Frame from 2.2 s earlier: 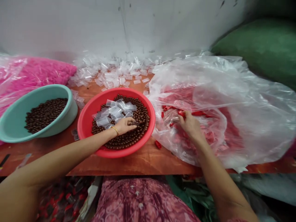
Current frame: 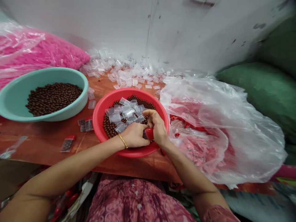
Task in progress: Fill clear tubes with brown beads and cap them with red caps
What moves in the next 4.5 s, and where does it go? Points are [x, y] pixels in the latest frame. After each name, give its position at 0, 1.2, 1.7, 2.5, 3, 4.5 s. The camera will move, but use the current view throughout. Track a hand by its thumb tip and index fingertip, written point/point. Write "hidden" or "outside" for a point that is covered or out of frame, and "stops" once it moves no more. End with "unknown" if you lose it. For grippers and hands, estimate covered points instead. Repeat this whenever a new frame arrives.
clear plastic tube: hidden hidden [129, 121] [148, 122] [150, 123] [146, 121]
red cap: hidden hidden [178, 132] [185, 129] [192, 128] [150, 114]
left hand: [149, 141]/[146, 139] [68, 151]/[75, 143] [124, 127]/[124, 127] [150, 125]/[149, 126] [154, 126]/[151, 124] [143, 127]/[148, 127]
right hand: [155, 114]/[142, 114] [171, 125]/[170, 124] [176, 131]/[176, 131] [182, 127]/[180, 127] [192, 124]/[187, 120] [149, 120]/[146, 116]

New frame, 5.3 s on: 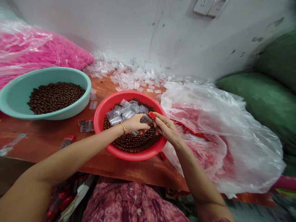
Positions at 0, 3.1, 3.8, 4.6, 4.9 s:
clear plastic tube: hidden hidden [136, 132] [146, 121] [148, 122]
red cap: hidden hidden [182, 132] [189, 137] [182, 130]
right hand: [154, 118]/[148, 114] [187, 138]/[187, 135] [181, 136]/[181, 133] [184, 140]/[185, 139] [178, 135]/[177, 130]

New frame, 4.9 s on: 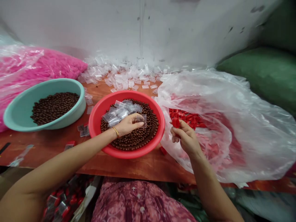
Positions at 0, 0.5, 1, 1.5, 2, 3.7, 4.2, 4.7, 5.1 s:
clear plastic tube: [141, 120] [139, 127] [141, 117] [141, 118] [141, 122] [139, 129] hidden hidden hidden
red cap: [176, 123] [164, 122] [170, 123] [153, 112] [145, 112] [142, 129] hidden hidden hidden
left hand: [146, 125]/[144, 121] [145, 131]/[141, 132] [147, 124]/[145, 117] [147, 125]/[144, 121] [140, 130]/[143, 126] [143, 133]/[142, 130] unknown
right hand: [172, 128]/[171, 123] [164, 124]/[162, 126] [171, 124]/[166, 125] [150, 117]/[150, 112] [144, 116]/[143, 114] [142, 110]/[135, 103] [187, 127]/[181, 125] [180, 131]/[180, 129] [179, 134]/[178, 129]

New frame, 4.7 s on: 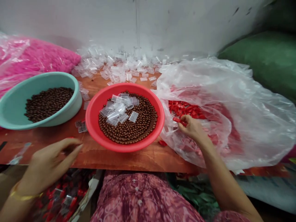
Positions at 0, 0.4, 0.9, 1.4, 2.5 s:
clear plastic tube: [134, 117] [135, 113] [134, 129] [132, 128] [140, 112]
red cap: [177, 120] [179, 122] [178, 127] [179, 127] [160, 108]
left hand: [92, 143]/[94, 141] [137, 117]/[132, 117] [126, 126]/[133, 120] [135, 127]/[130, 131] [145, 118]/[144, 112]
right hand: [179, 123]/[180, 121] [179, 126]/[178, 121] [177, 131]/[176, 126] [177, 132]/[177, 128] [162, 112]/[156, 105]

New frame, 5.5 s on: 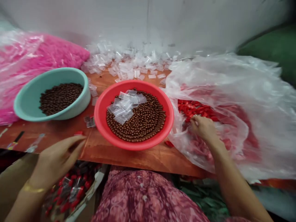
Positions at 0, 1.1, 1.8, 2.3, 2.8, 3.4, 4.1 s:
clear plastic tube: hidden [148, 110] [149, 110] [151, 113] [150, 112] [149, 115] [150, 122]
red cap: hidden [191, 125] [195, 116] [156, 107] [157, 107] [155, 110] [155, 121]
left hand: [82, 145]/[89, 139] [149, 113]/[147, 115] [156, 116]/[153, 112] [157, 119]/[154, 116] [155, 118]/[155, 115] [153, 121]/[151, 118] [151, 127]/[149, 126]
right hand: [191, 121]/[189, 121] [188, 124]/[193, 123] [197, 111]/[192, 112] [156, 109]/[149, 102] [160, 111]/[153, 103] [157, 116]/[152, 105] [165, 97]/[145, 100]

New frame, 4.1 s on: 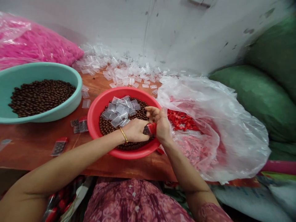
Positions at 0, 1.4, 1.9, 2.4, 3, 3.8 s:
clear plastic tube: hidden [128, 123] [128, 124] [139, 121] [144, 114] [145, 118]
red cap: hidden hidden hidden [171, 132] [183, 132] [150, 113]
left hand: [147, 135]/[146, 134] [95, 135]/[103, 132] [127, 127]/[125, 123] [142, 118]/[141, 120] [150, 121]/[148, 116] [150, 125]/[148, 120]
right hand: [163, 107]/[143, 108] [177, 129]/[177, 126] unknown

